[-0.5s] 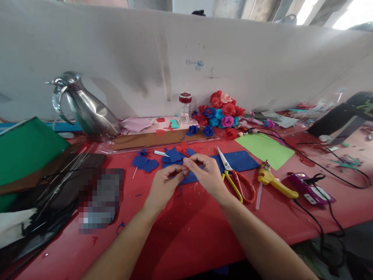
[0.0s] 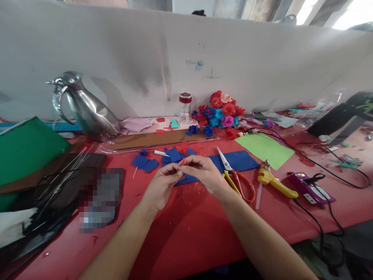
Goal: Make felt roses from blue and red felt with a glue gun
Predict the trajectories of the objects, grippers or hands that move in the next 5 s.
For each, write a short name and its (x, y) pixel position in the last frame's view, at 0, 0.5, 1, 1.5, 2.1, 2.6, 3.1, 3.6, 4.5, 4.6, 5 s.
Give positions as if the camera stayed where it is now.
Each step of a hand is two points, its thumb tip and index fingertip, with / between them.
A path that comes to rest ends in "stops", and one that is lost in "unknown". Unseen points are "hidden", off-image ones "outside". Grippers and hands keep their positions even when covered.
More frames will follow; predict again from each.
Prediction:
red felt rosebud on a thin stick: (183, 163) (182, 163) (176, 158) (174, 159) stops
left hand: (186, 172)/(181, 172) (187, 172)/(184, 173) (181, 166)/(177, 164) (177, 163)/(175, 164) (177, 166)/(173, 170) (177, 165)/(176, 167) (177, 164)/(175, 167) (178, 166)/(175, 170) stops
right hand: (180, 169)/(181, 166) (181, 166)/(184, 170) (183, 160)/(182, 162) (175, 173)/(177, 172) (173, 177)/(174, 177) (174, 175)/(174, 175) (174, 175)/(174, 176) stops

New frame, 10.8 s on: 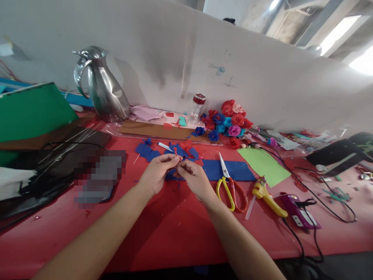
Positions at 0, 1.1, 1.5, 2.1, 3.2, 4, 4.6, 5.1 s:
red felt rosebud on a thin stick: (176, 154) (186, 160) stops
left hand: (183, 160)/(179, 162) (189, 167)/(185, 167) (190, 166)/(188, 166) (189, 165)/(186, 167) (189, 166)/(186, 167) (187, 166)/(185, 167) (185, 165)/(182, 166) (186, 164)/(181, 166)
right hand: (176, 168)/(176, 170) (183, 162)/(186, 163) (187, 159)/(186, 161) (185, 161)/(187, 162) (187, 159)/(186, 161) (194, 155)/(193, 159) (192, 158)/(188, 159) (192, 159)/(188, 157)

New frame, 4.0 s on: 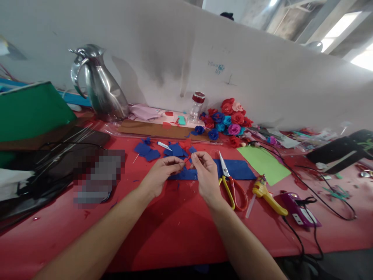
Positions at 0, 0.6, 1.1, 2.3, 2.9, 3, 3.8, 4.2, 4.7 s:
red felt rosebud on a thin stick: (186, 159) (186, 156) (186, 156) (178, 150) (175, 151) (177, 154) (176, 157) (174, 157) (168, 155)
red felt petal: hidden hidden hidden (188, 163) (188, 166) (189, 166) (179, 158) (177, 158) (171, 158)
red felt petal: hidden hidden hidden hidden hidden hidden hidden (180, 163) (190, 165)
left hand: (187, 166)/(185, 167) (185, 164)/(181, 166) (185, 164)/(181, 165) (179, 159)/(175, 158) (178, 156)/(173, 156) (181, 158)/(176, 158) (183, 159)/(177, 159) (181, 157)/(175, 158) (173, 153)/(166, 156)
right hand: (193, 155)/(192, 158) (191, 157)/(187, 158) (191, 158)/(188, 156) (201, 152)/(200, 151) (187, 166)/(188, 165) (188, 166)/(188, 167) (179, 168)/(182, 159) (179, 163)/(181, 162) (187, 159)/(187, 161)

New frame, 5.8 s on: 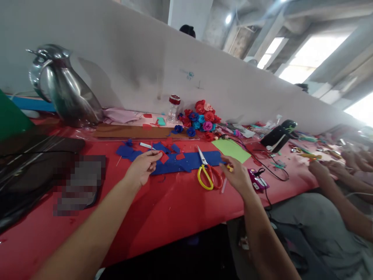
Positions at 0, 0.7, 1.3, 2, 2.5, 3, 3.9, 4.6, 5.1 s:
red felt rosebud on a thin stick: (161, 156) (171, 163) (174, 168) (177, 169) (179, 170) (179, 170) (179, 170) (177, 170) (166, 155)
red felt petal: (164, 159) (171, 175) (171, 178) (173, 182) (176, 180) (176, 179) (176, 180) (174, 178) (174, 164)
yellow hot glue gun: (230, 167) (231, 171) (241, 172) (194, 184) (196, 183) (198, 182) (199, 184) (219, 173) (231, 166)
left hand: (166, 156)/(160, 155) (178, 177)/(174, 177) (170, 180)/(171, 179) (172, 182)/(172, 181) (171, 182)/(174, 180) (172, 182)/(173, 180) (172, 182)/(174, 180) (171, 181)/(172, 180) (174, 164)/(172, 167)
right hand: (220, 164)/(219, 156) (232, 175)/(235, 171) (233, 176)/(233, 177) (192, 195)/(199, 198) (193, 193)/(203, 197) (195, 192)/(203, 195) (194, 194)/(199, 198) (212, 178)/(216, 182) (235, 174)/(233, 167)

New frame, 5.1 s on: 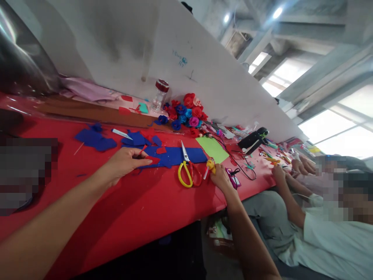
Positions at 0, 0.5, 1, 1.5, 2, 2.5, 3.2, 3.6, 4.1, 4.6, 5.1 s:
red felt rosebud on a thin stick: (144, 149) (145, 150) (141, 154) (146, 142) (154, 146) (153, 145) stops
red felt petal: (153, 160) (150, 160) (146, 155) (169, 141) (159, 142) (157, 142) (153, 143) stops
left hand: (153, 160)/(150, 163) (150, 161)/(148, 159) (147, 161)/(144, 156) (143, 146)/(143, 150) (152, 152)/(149, 156) (154, 152)/(149, 156) (152, 154)/(149, 149) (152, 152)/(148, 150) (151, 153)/(147, 150) stops
right hand: (214, 173)/(213, 167) (186, 159)/(184, 153) (147, 160)/(143, 162) (165, 138)/(164, 140) (162, 138)/(161, 140) (161, 138)/(159, 141) (159, 139)/(155, 141) (158, 139)/(155, 141) (158, 139)/(155, 142) (156, 141)/(155, 143) (160, 144)/(156, 144)

